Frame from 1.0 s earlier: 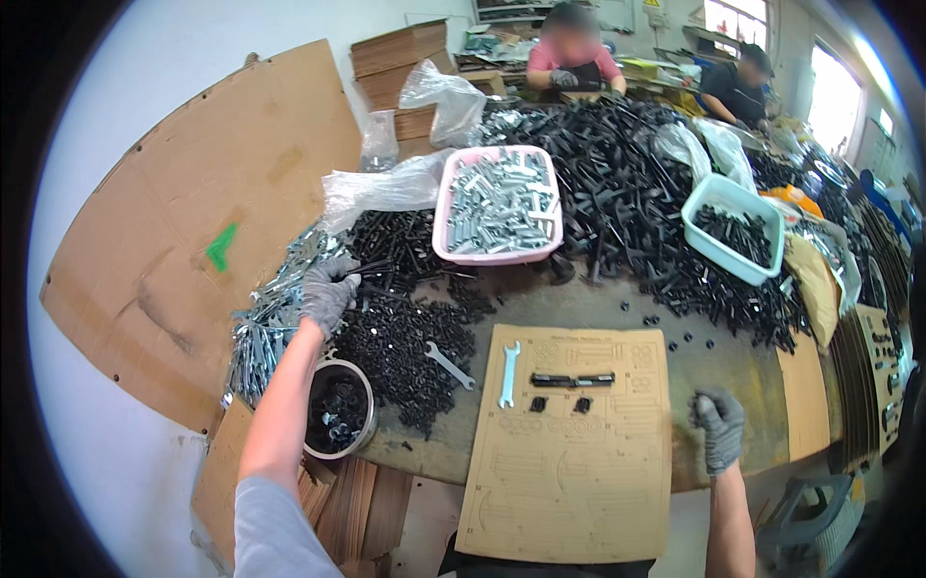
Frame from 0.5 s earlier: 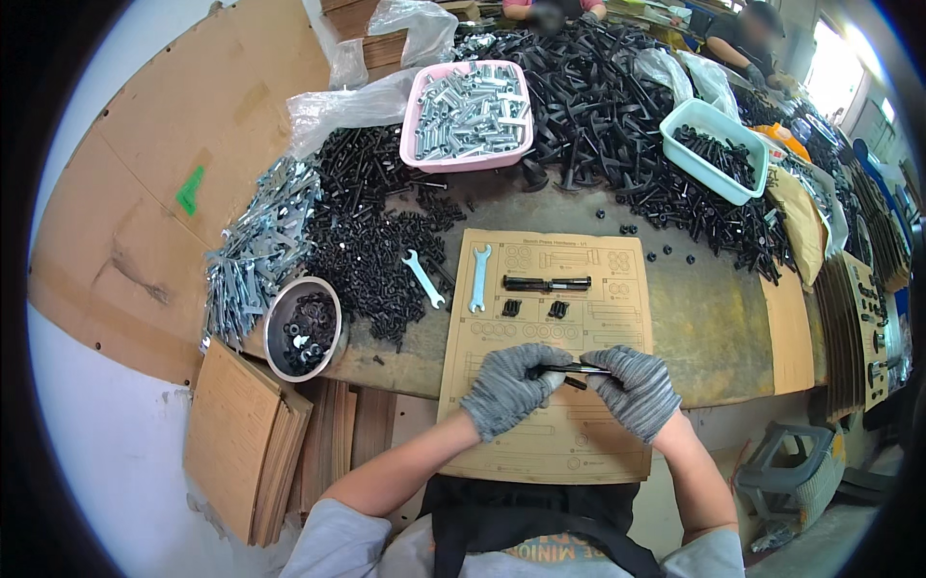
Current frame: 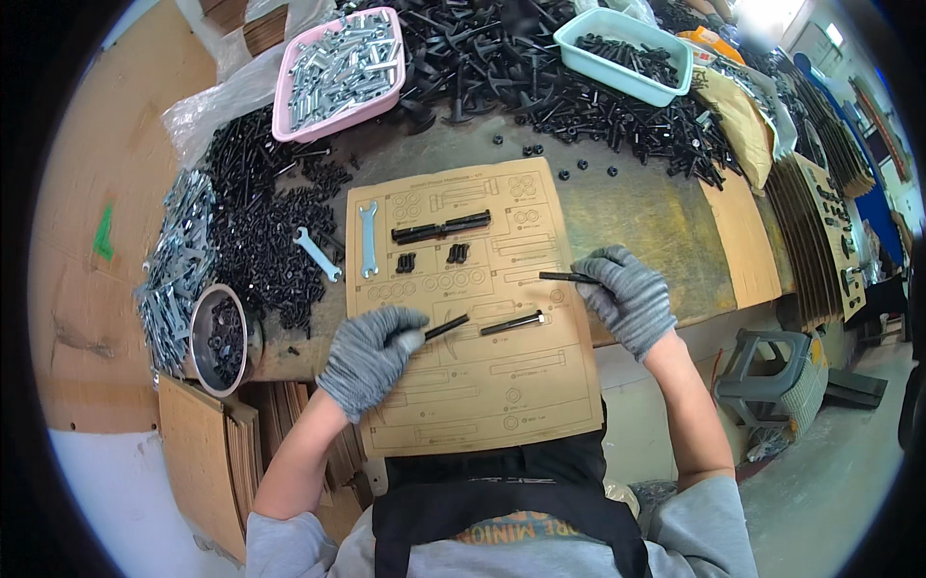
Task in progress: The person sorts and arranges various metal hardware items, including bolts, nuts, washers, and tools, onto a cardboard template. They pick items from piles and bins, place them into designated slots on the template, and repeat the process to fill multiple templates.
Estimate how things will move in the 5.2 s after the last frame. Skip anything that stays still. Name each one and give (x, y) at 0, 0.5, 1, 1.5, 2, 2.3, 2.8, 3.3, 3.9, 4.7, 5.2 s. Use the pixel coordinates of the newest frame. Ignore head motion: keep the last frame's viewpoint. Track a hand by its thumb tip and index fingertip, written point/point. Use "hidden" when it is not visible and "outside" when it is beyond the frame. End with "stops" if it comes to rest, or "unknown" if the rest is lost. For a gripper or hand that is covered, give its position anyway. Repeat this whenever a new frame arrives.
black hex bolt: (444, 328) (522, 238) stops
black hex bolt: (569, 277) (534, 255) (536, 248) (528, 248) stops
black hex bolt: (512, 324) (512, 324) (512, 324) (536, 268) stops
black hex bolt: hidden hidden hidden hidden hidden hidden (363, 301) (441, 433) stops
left hand: (422, 330)/(422, 316) (506, 249)/(503, 239) (512, 257)/(511, 240) (501, 292)/(495, 271) (349, 259)/(349, 243) (334, 253)/(342, 231) (349, 315)/(346, 297) (420, 446)/(407, 420) outside (320, 326)/(321, 313) (317, 320)/(318, 308)
right hand: (577, 290)/(573, 272) (559, 266)/(564, 246) (556, 256)/(558, 241) (565, 275)/(562, 265) (604, 279)/(607, 250) (606, 299)/(608, 282) (576, 353)/(573, 339) (476, 431)/(469, 419) (460, 292)/(453, 269) (389, 68)/(393, 55) (511, 309)/(511, 298)

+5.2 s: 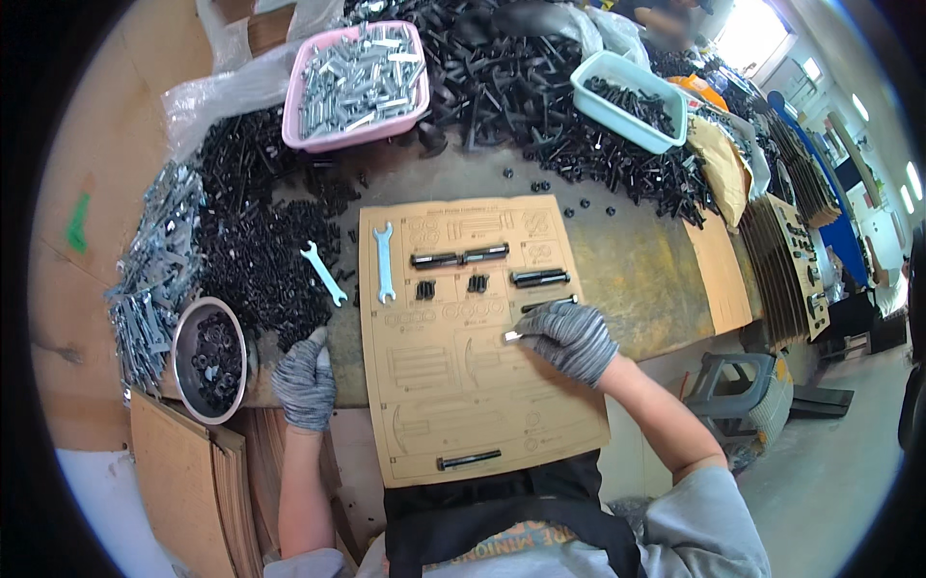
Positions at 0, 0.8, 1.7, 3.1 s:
silver metal sleeve: (517, 334) (498, 298) stops
black T-shaped anchor bolt: hidden hidden (592, 232) (507, 365)
left hand: (318, 351)/(321, 338) (320, 360)/(323, 348) (318, 360)/(314, 345) (454, 383)/(432, 344)
right hand: (524, 343)/(522, 332) (512, 133)/(512, 124) (568, 225)/(573, 211) (576, 260)/(578, 251)

